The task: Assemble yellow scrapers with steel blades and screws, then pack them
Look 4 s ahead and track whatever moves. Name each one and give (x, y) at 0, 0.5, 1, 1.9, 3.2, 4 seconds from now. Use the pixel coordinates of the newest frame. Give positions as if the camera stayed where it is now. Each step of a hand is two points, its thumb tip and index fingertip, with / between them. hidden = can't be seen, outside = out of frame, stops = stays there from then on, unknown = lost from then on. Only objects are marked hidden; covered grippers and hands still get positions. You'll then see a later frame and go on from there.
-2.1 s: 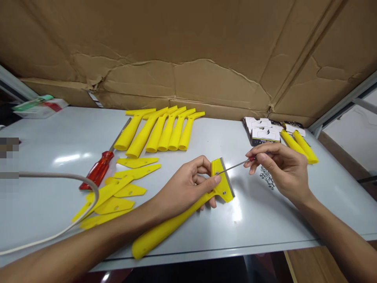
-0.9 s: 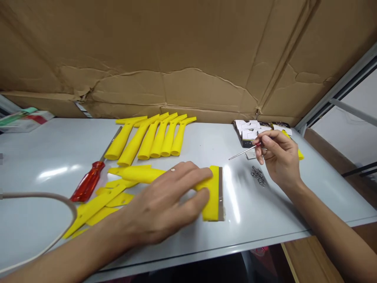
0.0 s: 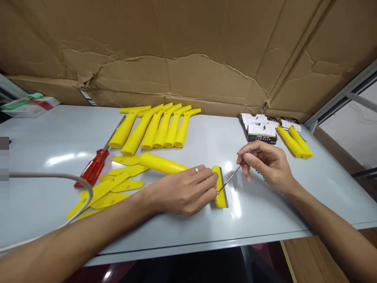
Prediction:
yellow scraper with steel blade: (183, 171) (184, 170) (183, 170) (179, 168) (186, 162) (184, 167)
small clear-handled screwdriver: (237, 169) (240, 168) (241, 169) (218, 163) (230, 162) (224, 167)
left hand: (212, 191)/(205, 195) (213, 191)/(206, 194) (213, 191)/(210, 195) (214, 180)/(210, 181) (221, 176)/(212, 178) (224, 183)/(213, 179)
right hand: (245, 157)/(240, 156) (248, 156)/(242, 156) (248, 160)/(241, 160) (235, 139)/(238, 129) (247, 143)/(242, 125) (235, 157)/(228, 140)

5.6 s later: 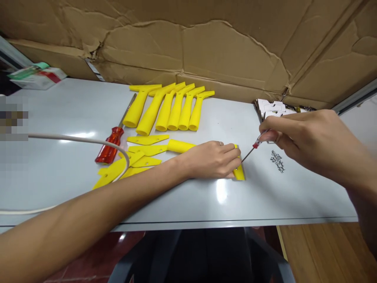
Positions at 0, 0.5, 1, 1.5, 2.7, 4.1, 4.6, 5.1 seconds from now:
yellow scraper with steel blade: (197, 151) (196, 151) (197, 150) (203, 148) (211, 94) (218, 95) (243, 112) (255, 134)
small clear-handled screwdriver: hidden (270, 145) (256, 128) (245, 135) stops
folded cardboard packaging sleeve: (282, 117) (282, 117) (282, 117) (280, 120) (293, 104) (251, 140) (256, 137) (272, 110)
left hand: (241, 175)/(230, 164) (238, 174)/(229, 164) (237, 164)/(229, 164) (239, 166)/(231, 166) (183, 58)/(183, 82) (182, 59)/(191, 78) (224, 97)/(212, 103) (233, 126)/(222, 134)

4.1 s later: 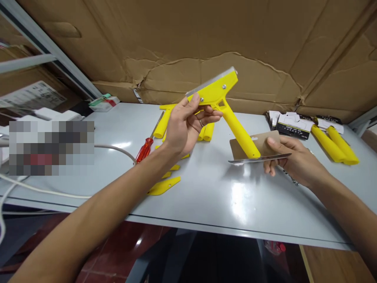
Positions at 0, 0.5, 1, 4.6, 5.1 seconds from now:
yellow scraper with steel blade: (227, 112) (249, 125) (264, 143) hidden (376, 146)
folded cardboard packaging sleeve: (258, 149) (262, 147) (273, 123) hidden hidden
left hand: (199, 88)/(205, 100) (230, 116)/(221, 119) (240, 137)/(230, 144) (232, 143)/(233, 143) unknown
right hand: (265, 141)/(260, 150) (270, 137)/(267, 150) (274, 153)/(269, 145) unknown

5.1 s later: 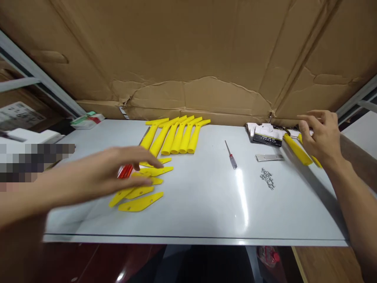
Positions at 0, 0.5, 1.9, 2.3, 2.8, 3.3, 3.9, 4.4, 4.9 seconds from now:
bare yellow scraper handle: (150, 135) (150, 135) (154, 134) (142, 117) (220, 159) (222, 167) (223, 171) (231, 163) (231, 163)
large red-handled screwdriver: (128, 167) (128, 167) (128, 167) (128, 167) (128, 167) (138, 160) (136, 172) (127, 164) (121, 166)
right hand: (300, 124)/(298, 117) (273, 138)/(270, 135) (266, 144)/(262, 144) (265, 142)/(260, 141) (245, 164)/(234, 154) (244, 177)/(228, 175) (240, 178)/(232, 180) (247, 170)/(239, 172) (247, 171)/(238, 172)

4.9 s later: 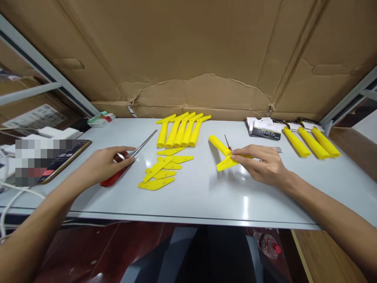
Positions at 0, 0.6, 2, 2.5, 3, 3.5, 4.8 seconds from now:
large red-handled screwdriver: (130, 159) (117, 169) (148, 158) (145, 158) (146, 159) stops
left hand: (135, 159)/(134, 152) (111, 174)/(125, 168) (155, 141)/(151, 144) (152, 141)/(148, 139) unknown

